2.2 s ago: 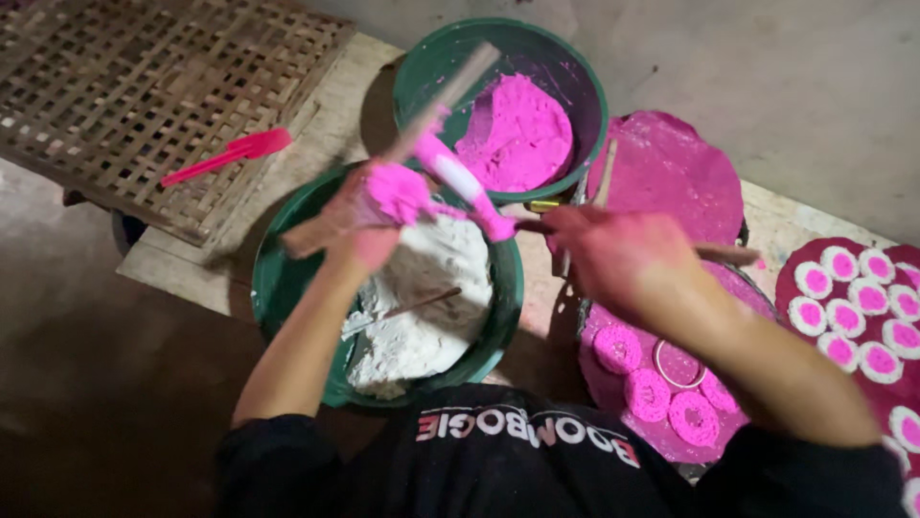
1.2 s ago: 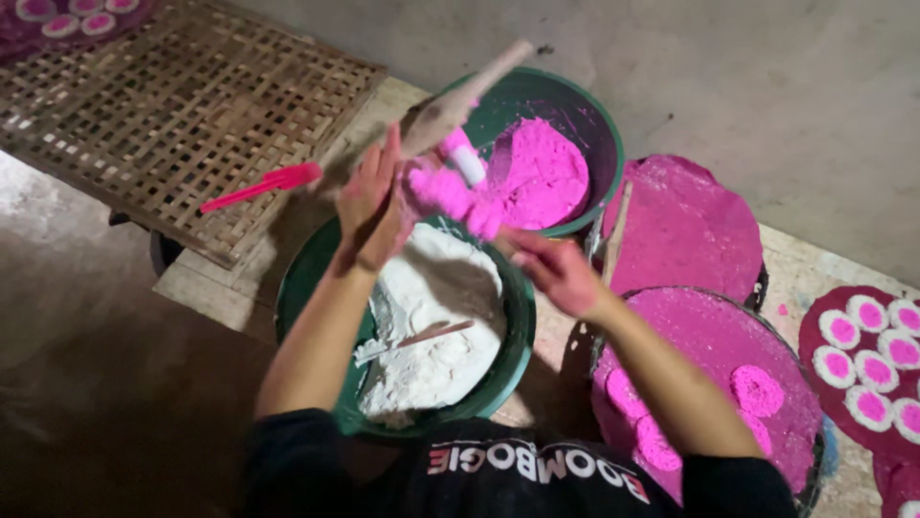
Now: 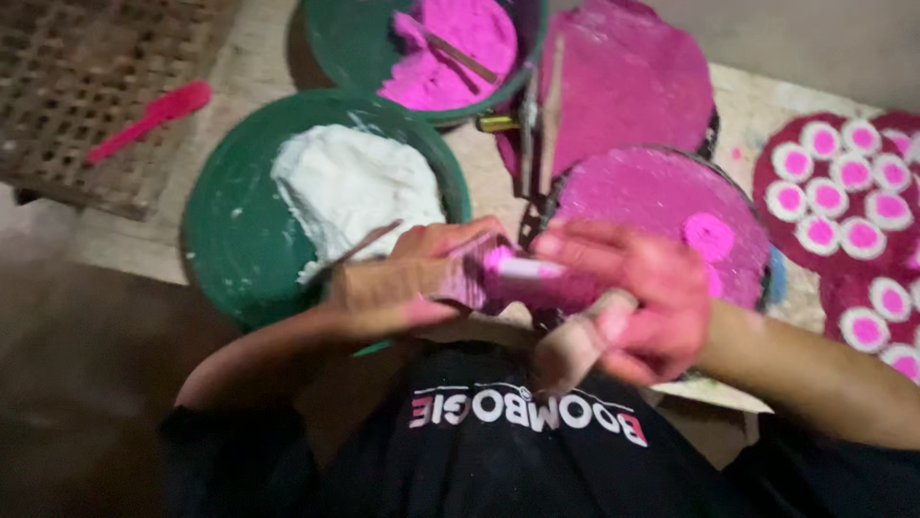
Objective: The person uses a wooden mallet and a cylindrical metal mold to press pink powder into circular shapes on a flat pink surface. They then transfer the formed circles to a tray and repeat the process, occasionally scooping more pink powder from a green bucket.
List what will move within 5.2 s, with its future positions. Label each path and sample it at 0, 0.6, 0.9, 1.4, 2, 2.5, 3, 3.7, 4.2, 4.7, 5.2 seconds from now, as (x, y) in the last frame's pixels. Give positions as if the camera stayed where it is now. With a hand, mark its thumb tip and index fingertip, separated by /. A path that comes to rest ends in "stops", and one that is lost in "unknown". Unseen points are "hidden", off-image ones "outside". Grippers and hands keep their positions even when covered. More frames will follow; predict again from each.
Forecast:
wooden dough press with brass nozzle, pink-stained: (503, 281) (657, 263) (670, 295) (659, 250) (619, 248) (631, 233) (663, 242) (859, 322) (844, 316) (789, 267) (719, 276)
small white ring mold: (635, 270) (635, 270) (635, 270) (635, 270) (635, 270) (635, 270) (635, 270) (606, 263) (552, 211) (551, 247) (561, 262)
round woven tray with pink liner: (654, 245) (654, 245) (654, 245) (654, 245) (654, 245) (654, 245) (654, 245) (654, 245) (612, 251) (611, 240) (616, 243)
left hand: (496, 306)/(495, 274) (620, 300)/(633, 267) (591, 215)/(648, 170) (558, 186)/(579, 169) (524, 184)/(544, 178) (542, 155)/(567, 170) (566, 179)/(593, 187) (600, 299)/(629, 224) (508, 209)/(511, 181) (531, 271)/(539, 254) (558, 284)/(550, 235)
right hand: (589, 332)/(598, 302) (733, 339)/(660, 303) (742, 340)/(665, 360) (733, 270)/(705, 309) (668, 267)/(662, 293) (674, 264)/(668, 278) (725, 274)/(710, 297) (882, 409)/(815, 358) (865, 398)/(796, 341) (819, 362)/(730, 307) (747, 347)/(696, 320)

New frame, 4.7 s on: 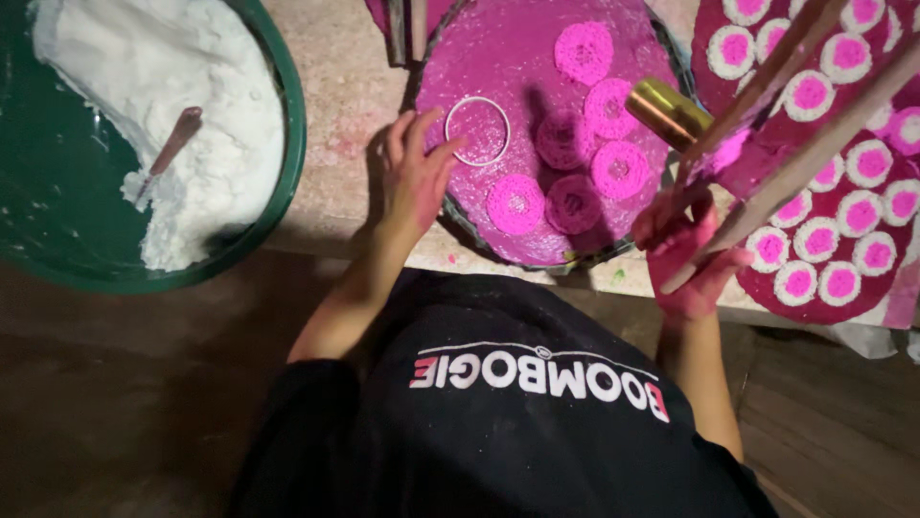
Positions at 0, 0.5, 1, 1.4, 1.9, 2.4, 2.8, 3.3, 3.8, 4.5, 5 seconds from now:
wooden dough press with brass nozzle, pink-stained: (747, 151) (667, 162) (532, 135) (505, 136) (501, 117) (523, 104) (533, 76) (709, 143) (722, 152) (701, 157) (710, 148)
small white ring mold: (476, 131) (485, 152) (483, 158) (483, 158) (483, 158) (483, 158) (483, 158) (498, 91) (495, 109) stops
left hand: (453, 162)/(462, 141) (485, 178)/(471, 116) (382, 33)/(420, 49) (365, 52)/(400, 68) (359, 11)/(395, 37) (396, 12)/(426, 35) (465, 140)/(448, 81) (482, 140)/(463, 43) (411, 124)/(406, 93) (645, 280)/(651, 241) (518, 67)/(502, 89)
right hand: (759, 263)/(674, 199) (685, 245)/(636, 213) (590, 152)/(590, 193) (549, 158)/(560, 185) (541, 145)/(544, 151) (560, 128)/(573, 139) (582, 134)/(575, 122) (691, 197)/(644, 223) (671, 213)/(639, 238) (674, 198)/(621, 242) (672, 204)/(622, 244)

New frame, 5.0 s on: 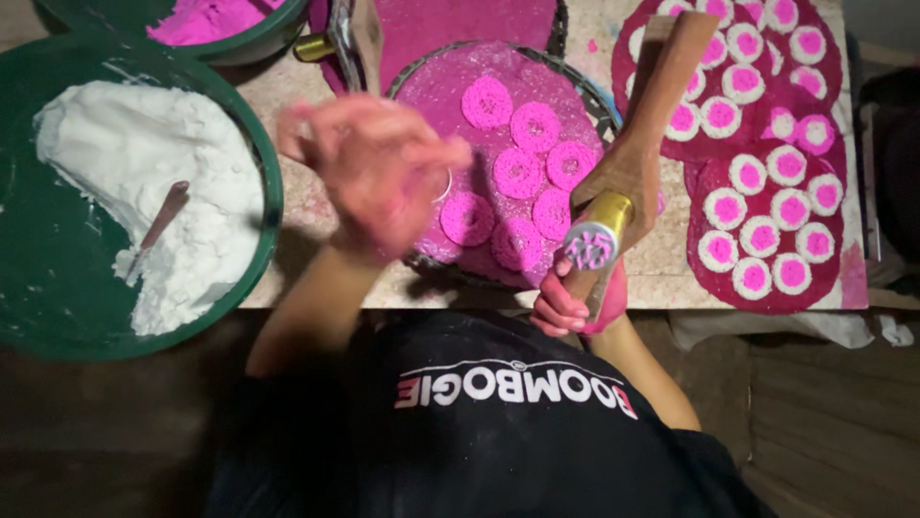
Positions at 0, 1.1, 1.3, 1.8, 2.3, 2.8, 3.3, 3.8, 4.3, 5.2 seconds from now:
wooden dough press with brass nozzle, pink-stained: (625, 184) (600, 191) (475, 229) (314, 431) (147, 227) (94, 99) (102, 87) (149, 52) (231, 75) (241, 115)
small white ring mold: (431, 180) (424, 191) (421, 189) (410, 181) stops
wooden spatula for pink dough: outside outside outside outside outside outside (348, 8) (323, 69) (354, 45) (338, 81)
left hand: (451, 140)/(440, 158) (442, 225)/(443, 189) (454, 274)/(462, 247) (293, 431)/(296, 379) (84, 278)/(155, 213) (141, 137)/(145, 137) (144, 127)/(140, 129) (200, 91)/(202, 96) (259, 132)/(222, 46) (266, 128)/(256, 83)
right hand: (608, 233)/(567, 272) (647, 242)/(550, 238) (518, 306)/(520, 276) (387, 421)/(394, 366) (382, 116)/(336, 106) outside (374, 34)/(342, 0) (356, 102)/(329, 54) (317, 91)/(297, 84) (269, 130)/(204, 96)

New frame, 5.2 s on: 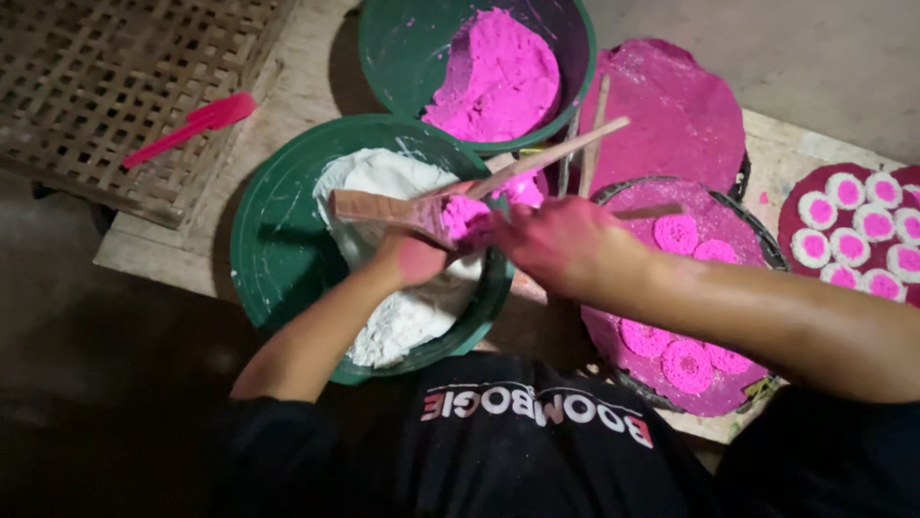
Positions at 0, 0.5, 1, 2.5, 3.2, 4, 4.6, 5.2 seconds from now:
wooden dough press with brass nozzle, pink-stained: (460, 209) (452, 192) (409, 125) (523, 175) (597, 297) (792, 316) (748, 306) (648, 286)
small white ring mold: (616, 308) (616, 308) (616, 308) (616, 308) (616, 308) (616, 308) (593, 287) (593, 294)
wooden spatula for pink dough: (589, 219) (606, 191) (485, 124) hidden (508, 132) stops
left hand: (477, 223)/(478, 187) (475, 211)/(471, 160) (419, 112)/(395, 62) (485, 245)/(510, 227) (597, 346)/(622, 313) (538, 295)/(523, 262) (563, 322)/(571, 313) (556, 211)/(572, 202)
right hand: (514, 238)/(476, 204) (540, 220)/(496, 188) (519, 190)/(499, 127) (642, 109)/(585, 44) (635, 323)/(654, 250) (770, 400)/(737, 343) (747, 387)/(718, 337) (712, 295)/(683, 343)

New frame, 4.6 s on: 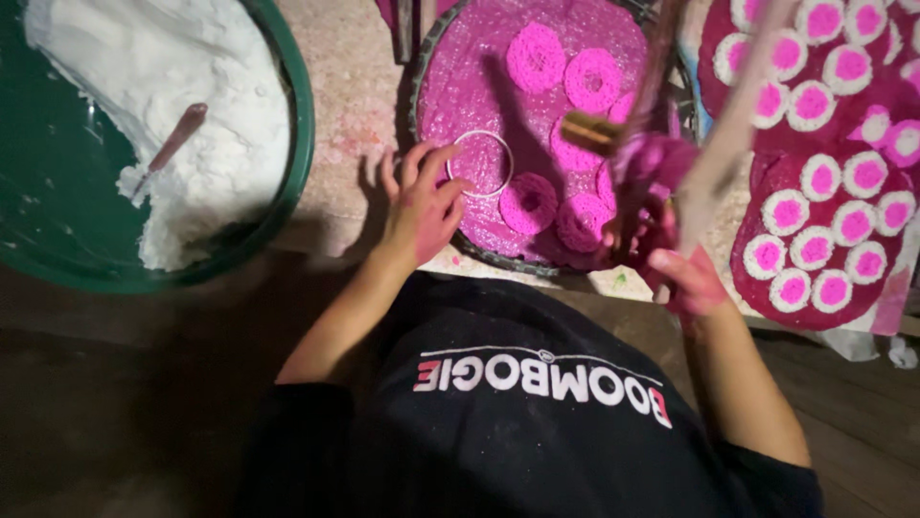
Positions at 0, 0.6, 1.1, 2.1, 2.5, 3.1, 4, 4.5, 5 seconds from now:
wooden dough press with brass nozzle, pink-stained: (668, 158) (551, 149) (512, 142) (542, 104) (669, 87) (812, 208) (799, 208) (759, 195) (543, 122)
small white ring mold: (479, 164) (485, 167) (485, 167) (485, 167) (486, 164) (506, 109) (477, 94) (483, 105) (490, 113)
left hand: (460, 201)/(468, 189) (419, 49)/(440, 31) (382, 61)/(406, 59) (412, 18)/(441, 29) (492, 186)/(484, 92) (502, 150)/(498, 38) (460, 87)/(446, 36) (457, 92)/(450, 86) outside
right hand: (657, 260)/(633, 198) (628, 152)/(595, 207) (566, 168)/(564, 181) (588, 139)/(597, 153) (712, 150)/(656, 158) (810, 304)/(750, 241) (797, 304)/(745, 240) (757, 284)/(699, 231) (599, 136)/(580, 185)

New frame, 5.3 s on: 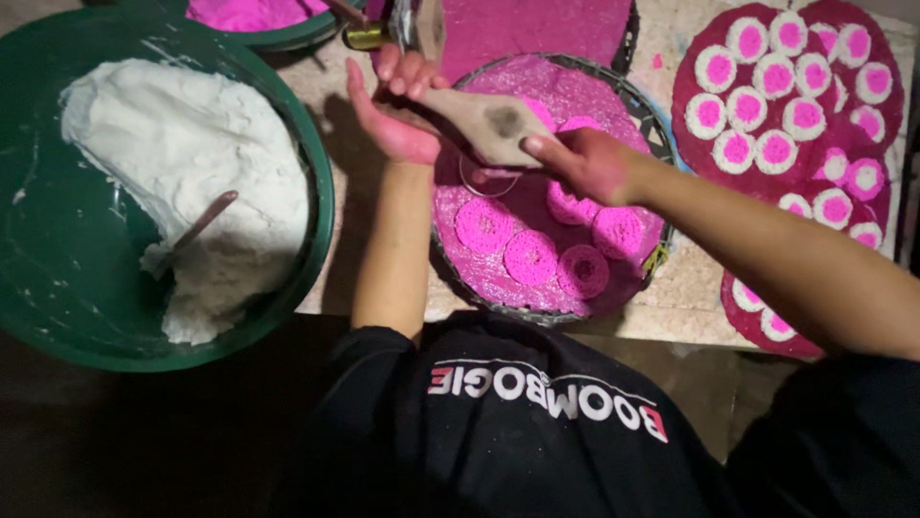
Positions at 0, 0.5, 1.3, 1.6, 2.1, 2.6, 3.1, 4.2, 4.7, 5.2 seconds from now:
wooden dough press with brass nozzle, pink-stained: (489, 127) (502, 132) (495, 110) (505, 93) (641, 117) outside outside hidden hidden hidden
wooden dough press with brass nozzle, grey-edged: (414, 29) (414, 29) (414, 29) (414, 29) (414, 29) (414, 29) (414, 29) (527, 181) (502, 210) (498, 203)
small white ring mold: (489, 168) (489, 168) (489, 168) (489, 168) (473, 155) (370, 285) (367, 283) hidden (351, 293) (351, 293)
left hand: (347, 66)/(384, 81) (388, 79)/(406, 94) (378, 55)/(406, 65) (466, 137)/(442, 114) (491, 180)/(442, 104) (391, 305)/(346, 237) (392, 302)/(356, 241) (512, 211)/(503, 150) (364, 112)/(408, 126) (369, 118)/(405, 135)
right hand: (529, 144)/(553, 179) (534, 149)/(563, 166) (533, 132)/(560, 145) (536, 125)/(557, 125) (666, 191)/(625, 169) outside outside (602, 212)/(554, 247) (570, 200)/(582, 249) (543, 209)/(556, 225)

